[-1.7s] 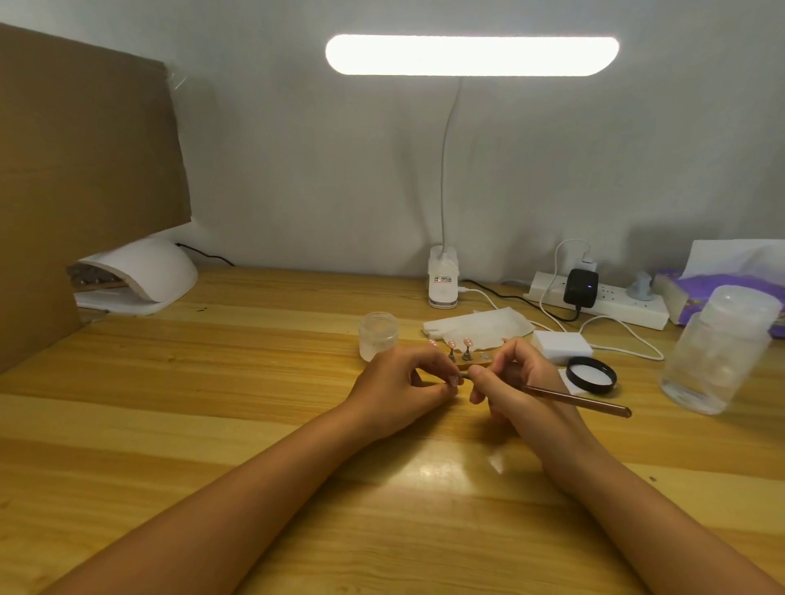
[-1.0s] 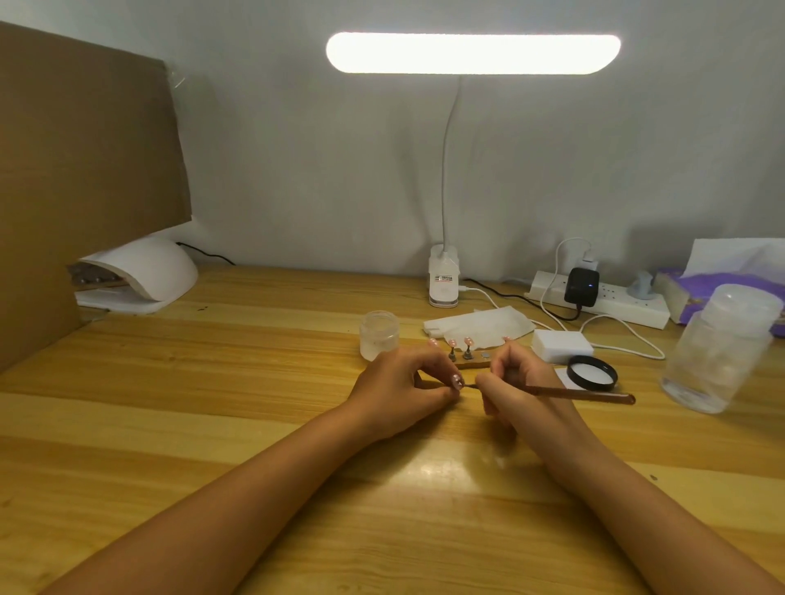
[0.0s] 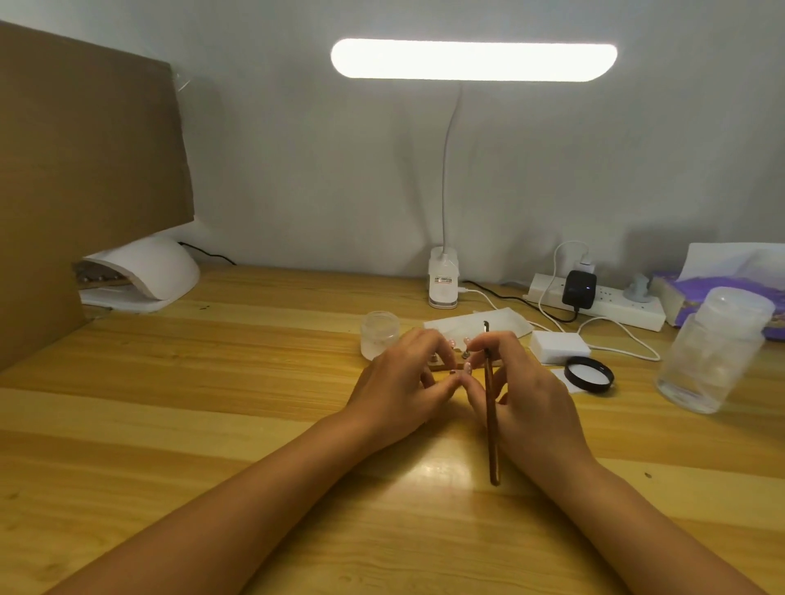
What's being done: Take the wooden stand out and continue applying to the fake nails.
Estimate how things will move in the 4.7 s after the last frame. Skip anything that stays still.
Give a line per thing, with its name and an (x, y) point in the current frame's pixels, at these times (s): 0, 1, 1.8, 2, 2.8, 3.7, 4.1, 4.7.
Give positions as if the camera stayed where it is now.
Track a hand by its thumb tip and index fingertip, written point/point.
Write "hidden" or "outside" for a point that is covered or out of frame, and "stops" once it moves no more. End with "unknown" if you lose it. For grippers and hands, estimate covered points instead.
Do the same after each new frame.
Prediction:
copper-handled nail brush: (491, 402) (521, 387) (520, 384) (520, 384) (478, 422) (528, 412) (504, 381) (554, 387)
small frosted gel jar: (379, 335) (379, 335) (379, 335) (379, 335) (379, 335) (436, 361) (441, 369) (419, 342)
wooden nail stand: (461, 364) (476, 379) (474, 378) (475, 377) (474, 367) stops
pink fake nail on metal peg: (466, 371) (498, 367) (492, 363) (493, 364) hidden hidden hidden hidden
pink fake nail on metal peg: hidden (509, 361) (511, 366) (512, 367) (469, 396) stops
left hand: (467, 376)/(457, 365) (446, 382)/(445, 344) (440, 372)/(439, 339) (441, 369)/(438, 338) (411, 340)/(377, 287) (457, 385)/(428, 322) (462, 391)/(438, 328) (439, 361)/(404, 311)
right hand: (457, 381)/(468, 346) (500, 369)/(507, 337) (518, 377)/(513, 339) (516, 374)/(516, 339) (467, 395)/(459, 357) (473, 374)/(485, 368) (458, 370)/(465, 371) (502, 348)/(499, 350)

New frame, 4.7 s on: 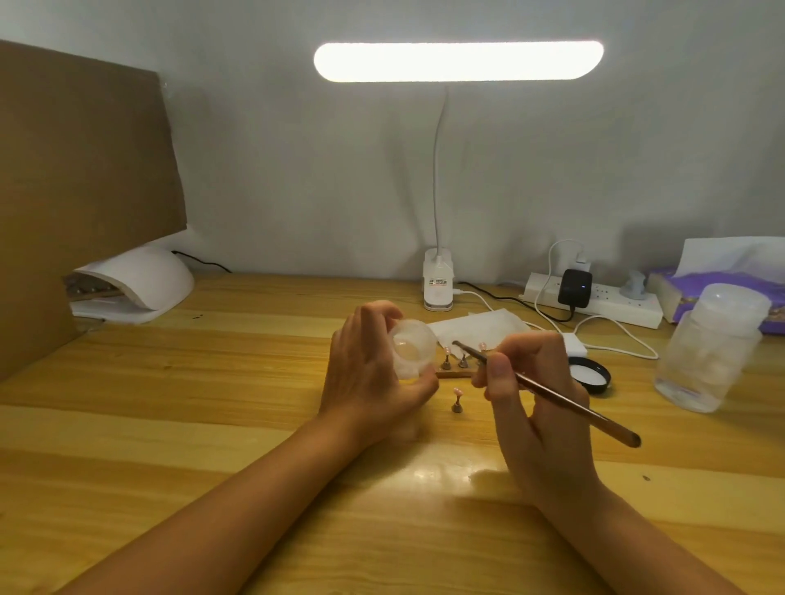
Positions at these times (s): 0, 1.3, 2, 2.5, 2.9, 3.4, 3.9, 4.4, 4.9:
copper-handled nail brush: (546, 393) (550, 369) (541, 382) (544, 383) stops
small frosted gel jar: (411, 347) (360, 342) stops
left hand: (432, 366)/(396, 317) (452, 397)/(453, 391) stops
right hand: (492, 353)/(490, 355) (483, 362)/(492, 375) (474, 377)/(484, 381) (477, 380)/(487, 381) (476, 378)/(487, 382) (475, 356)/(483, 356) (479, 370)/(484, 379) (472, 382)/(483, 386) (476, 379)/(486, 385)

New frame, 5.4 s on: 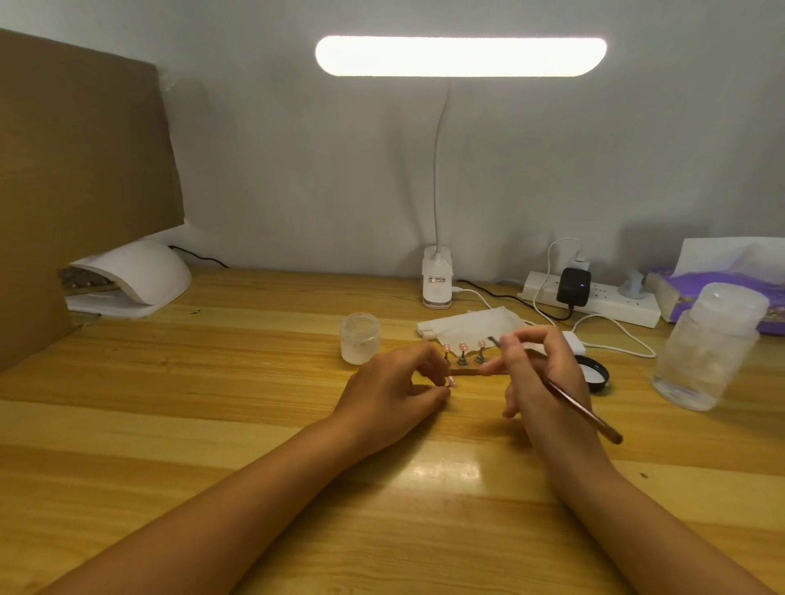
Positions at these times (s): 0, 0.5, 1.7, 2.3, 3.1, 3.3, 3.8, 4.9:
copper-handled nail brush: (556, 389) (497, 412) (546, 387) (570, 388) (516, 394) (526, 396) (520, 412) (524, 417)
small frosted gel jar: (359, 339) (359, 339) (359, 339) (359, 339) (457, 371) (450, 370) (443, 382) (456, 401)
black jar lid: (589, 373) (589, 373) (589, 373) (576, 370) (507, 372) (494, 366) (472, 377) (482, 384)
wooden nail stand: (466, 369) (466, 369) (473, 383) (492, 369) stops
pink fake nail on metal peg: (480, 353) hidden (493, 368) (476, 355) stops
pink fake nail on metal peg: (449, 384) (457, 383) (511, 370) (493, 354) stops
left hand: (449, 392)/(450, 377) (461, 390)/(445, 362) (440, 381)/(438, 345) (430, 355)/(409, 310) (474, 404)/(446, 335) (462, 406)/(443, 341) (456, 414)/(452, 336) (477, 420)/(476, 336)
right hand: (504, 334)/(500, 343) (449, 392)/(462, 354) (507, 368)/(522, 340) (555, 376)/(591, 342) (481, 397)/(504, 340) (467, 393)/(499, 335) (456, 396)/(481, 350) (458, 390)/(499, 347)

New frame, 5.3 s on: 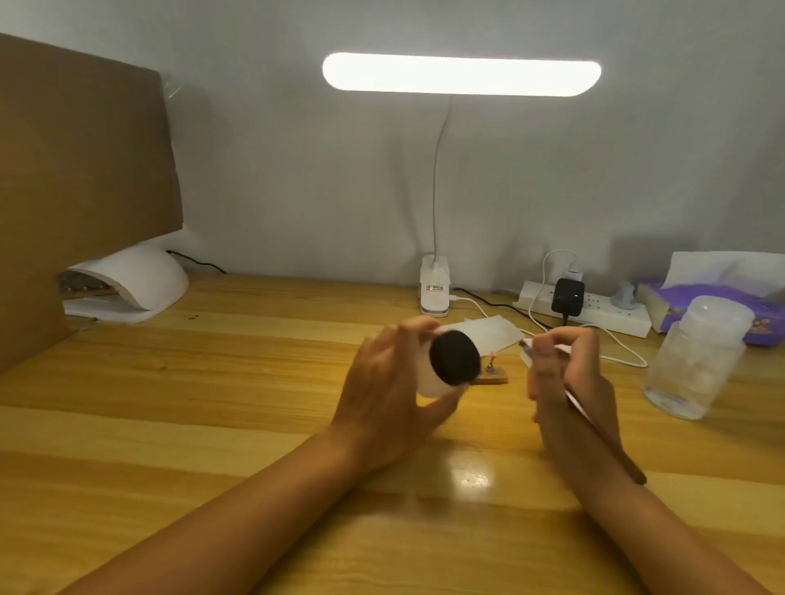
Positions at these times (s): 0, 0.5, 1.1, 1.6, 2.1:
copper-handled nail brush: (580, 412) (595, 350) (569, 343) (528, 352) (517, 368)
small frosted gel jar: (438, 366) (371, 338) stops
black jar lid: (455, 357) (378, 321) (370, 323) stops
wooden nail stand: (478, 378) (478, 378) (478, 378) (456, 380) (456, 391)
left hand: (466, 389)/(436, 326) (391, 344)/(359, 308) (402, 354)/(383, 334) (430, 389)/(425, 365) (432, 387)/(430, 368)
right hand: (539, 340)/(540, 342) (585, 338)/(565, 313) (565, 351)/(563, 345) (534, 360)/(535, 356) (528, 364)/(528, 359)

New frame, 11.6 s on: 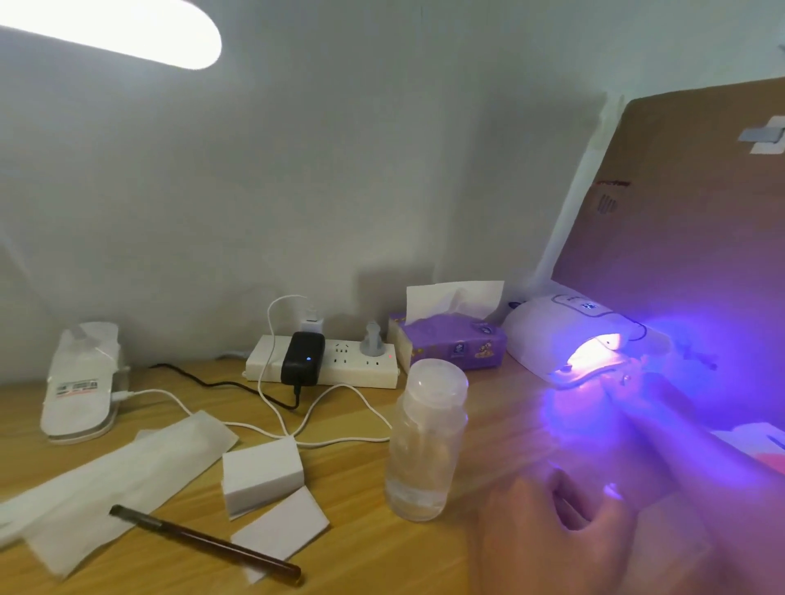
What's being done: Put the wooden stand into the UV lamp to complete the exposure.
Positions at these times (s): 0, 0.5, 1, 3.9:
left hand: (619, 495)/(570, 497) (588, 485)/(560, 515) outside unknown

